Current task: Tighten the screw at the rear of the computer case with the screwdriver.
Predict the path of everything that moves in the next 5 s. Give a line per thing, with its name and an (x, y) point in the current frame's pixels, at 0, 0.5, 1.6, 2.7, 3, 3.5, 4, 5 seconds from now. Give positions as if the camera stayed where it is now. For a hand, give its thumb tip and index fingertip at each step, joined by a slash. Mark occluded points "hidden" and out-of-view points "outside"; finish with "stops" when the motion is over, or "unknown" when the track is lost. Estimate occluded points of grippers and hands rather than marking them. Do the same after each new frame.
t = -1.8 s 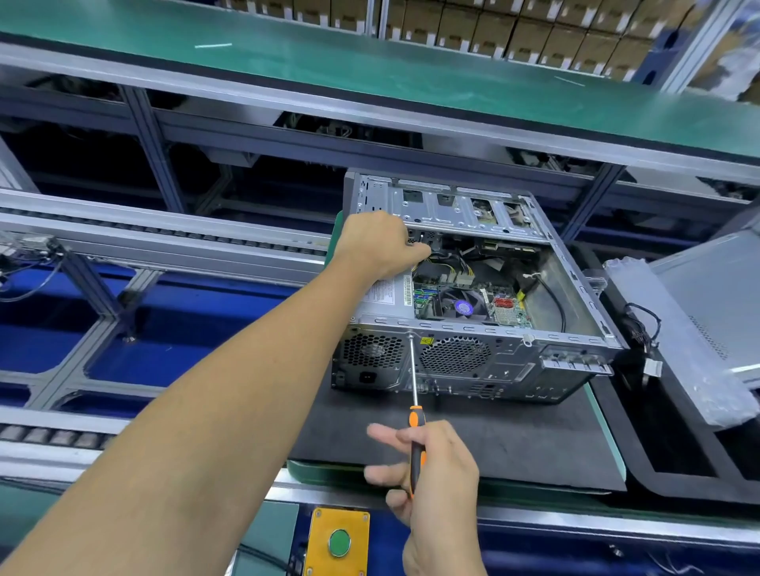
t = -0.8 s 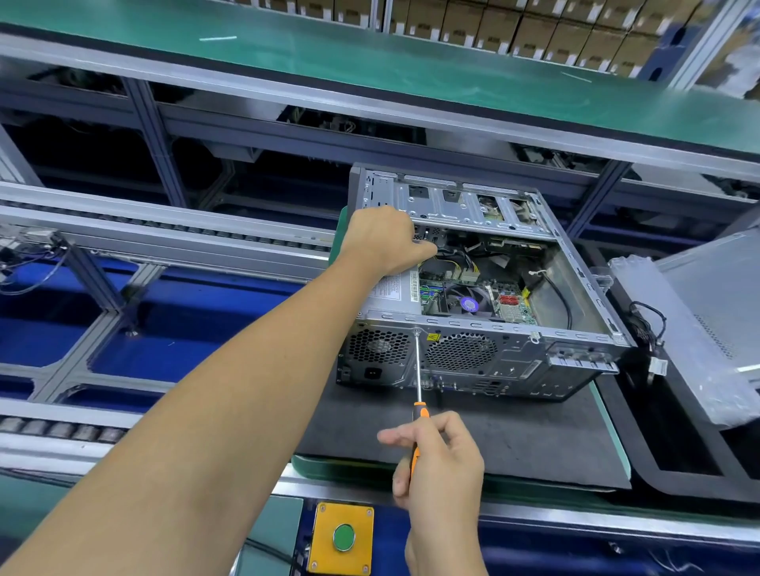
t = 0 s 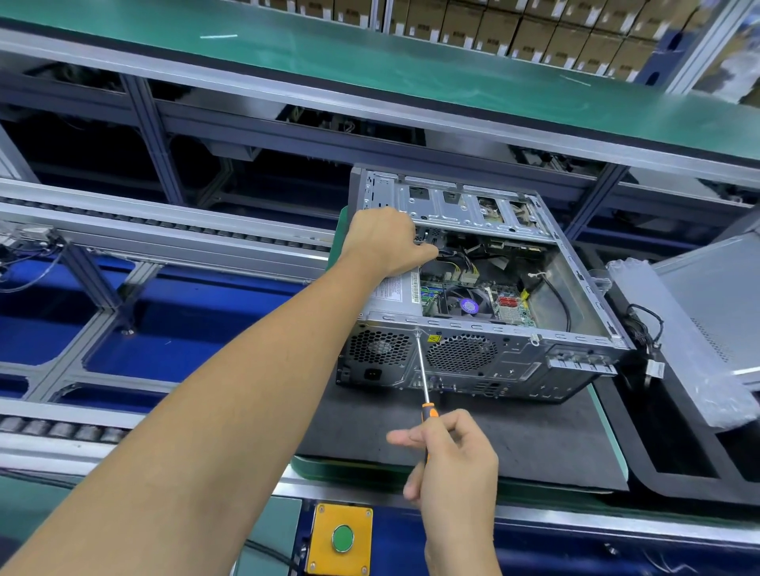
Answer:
orange and black screwdriver: (430, 412) (422, 413) (422, 418) (420, 420) (426, 420) (432, 418) (432, 418) (386, 411)
small silver screw: (418, 334) (417, 334) (418, 333) (419, 333) (419, 333) hidden hidden (367, 334)
left hand: (425, 244)/(393, 249) (424, 247)/(391, 251) (423, 245)/(392, 250) (423, 247)/(391, 252) (415, 239)/(392, 251) (425, 333)/(411, 362) (426, 326)/(427, 344) (365, 338)/(375, 343)
right hand: (426, 428)/(424, 446) (411, 428)/(400, 436) (409, 420)/(402, 431) (409, 423)/(411, 430) (413, 423)/(409, 424) (419, 422)/(419, 423) (419, 422)/(418, 420) (387, 419)/(386, 434)

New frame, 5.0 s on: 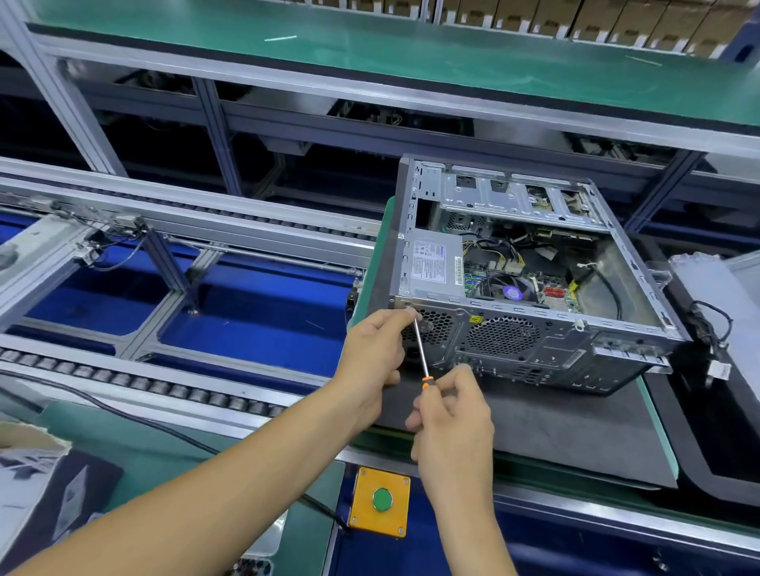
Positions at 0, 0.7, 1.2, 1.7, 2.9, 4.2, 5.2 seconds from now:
orange and black screwdriver: (427, 381) (427, 382) (422, 374) (421, 371) (407, 375) stops
left hand: (410, 315)/(419, 321) (409, 318)/(422, 320) (410, 313)/(422, 316) (408, 311)/(423, 315) (409, 305)/(423, 322) (411, 311)/(419, 341) (409, 318)/(418, 344)
right hand: (428, 389)/(427, 402) (428, 393)/(425, 403) (423, 383)/(425, 397) (421, 381)/(423, 393) (398, 383)/(397, 390) (391, 390)/(396, 392) (395, 393)/(398, 399)

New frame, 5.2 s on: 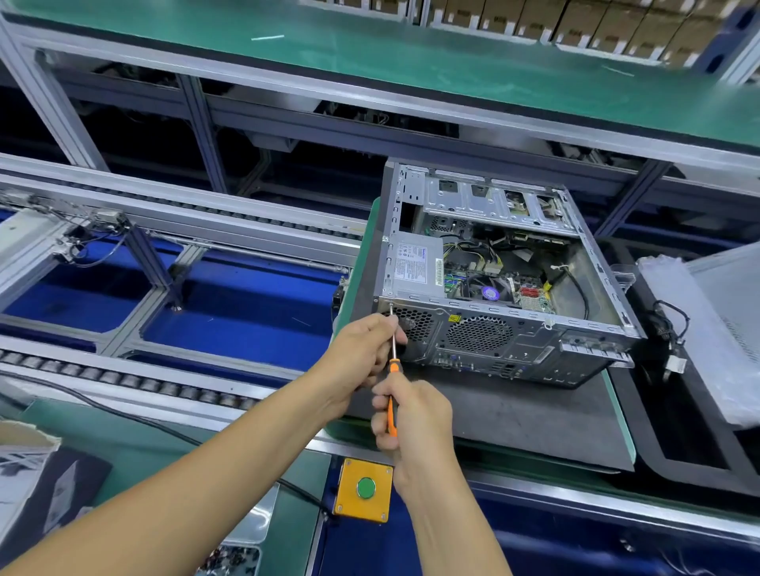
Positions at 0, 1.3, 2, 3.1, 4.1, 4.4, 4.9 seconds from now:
orange and black screwdriver: (394, 369) (390, 368) (392, 364) (400, 360) (390, 364) (392, 368) (394, 388)
small silver screw: (391, 308) (392, 309) (392, 301) (395, 305) (391, 301) (389, 301) (382, 324)
left hand: (392, 317)/(401, 341) (394, 320)/(399, 349) (397, 319)/(400, 353) (396, 317)/(400, 349) (393, 321)/(401, 349) (396, 320)/(398, 349) (379, 372)/(387, 374)
right hand: (378, 387)/(381, 392) (379, 382)/(376, 386) (381, 381)/(408, 377) (392, 372)/(415, 382) (375, 388)/(380, 396) (390, 392)/(397, 404) (390, 424)/(402, 427)

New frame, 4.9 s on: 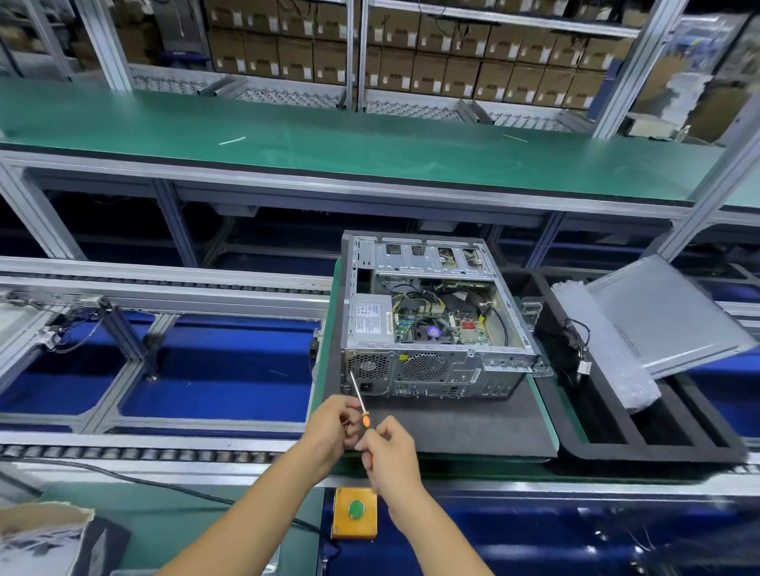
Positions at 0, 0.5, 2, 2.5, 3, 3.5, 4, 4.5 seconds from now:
orange and black screwdriver: (366, 419) (381, 447) (386, 453) (398, 457) (407, 444) (410, 407) (409, 401) (397, 404)
small silver screw: (351, 373) (356, 403) hidden hidden hidden (396, 363) (394, 356) (393, 357)
left hand: (354, 409)/(360, 410) (354, 407)/(361, 419) (350, 403)/(347, 425) (359, 408)/(354, 434) (367, 389)/(379, 408) (390, 366)/(401, 370) (388, 358)/(400, 363) (389, 363)/(406, 367)
right hand: (366, 447)/(374, 448) (392, 472)/(401, 474) (402, 469)/(408, 470) (416, 470)/(422, 465) (419, 467)/(430, 466) (415, 431)/(423, 433) (412, 422)/(420, 423) (391, 428)/(388, 431)

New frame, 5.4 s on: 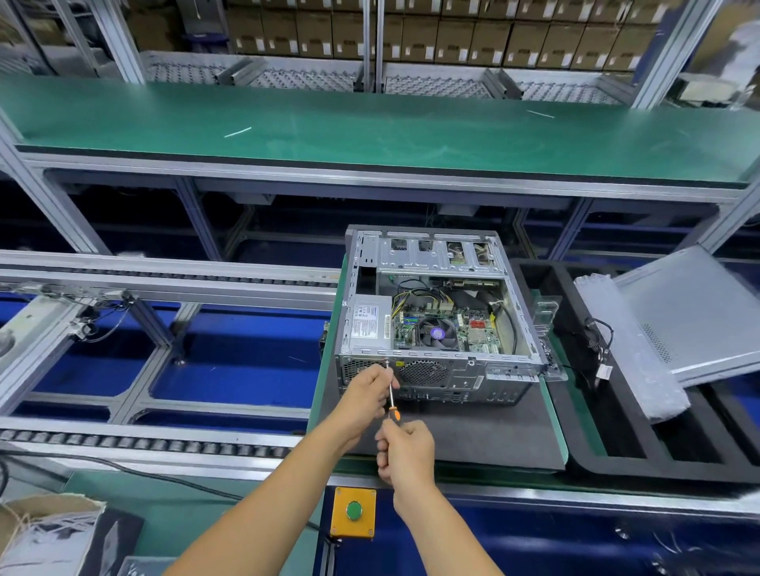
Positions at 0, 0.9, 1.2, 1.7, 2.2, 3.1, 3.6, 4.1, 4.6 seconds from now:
left hand: (388, 370)/(395, 389) (388, 374)/(397, 393) (394, 371)/(390, 390) (395, 372)/(393, 393) (383, 376)/(397, 392) (380, 333)/(376, 348) (397, 292)/(374, 309) stops
right hand: (384, 428)/(384, 435) (386, 430)/(386, 436) (392, 433)/(381, 437) (391, 427)/(380, 437) (391, 428)/(381, 438) (396, 418)/(393, 434) (396, 426)/(400, 436) (393, 429)/(392, 439) (393, 432)/(397, 437)

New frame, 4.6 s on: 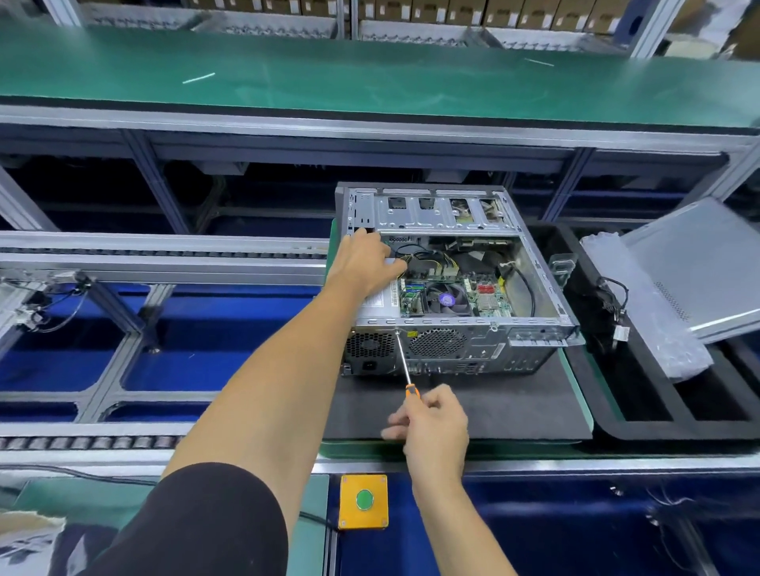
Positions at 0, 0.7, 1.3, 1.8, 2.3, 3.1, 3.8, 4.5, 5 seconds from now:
left hand: (398, 258)/(379, 273) (397, 258)/(370, 272) (400, 256)/(371, 268) (401, 252)/(372, 264) (402, 252)/(373, 265) (402, 252)/(371, 266) (402, 253)/(372, 267) (401, 253)/(372, 268) (361, 245)/(360, 257)
right hand: (411, 412)/(416, 418) (406, 403)/(395, 410) (404, 402)/(404, 417) (393, 414)/(411, 417) (393, 402)/(395, 417) (400, 402)/(405, 419) (408, 402)/(404, 416) (387, 408)/(402, 420) (394, 407)/(409, 418)

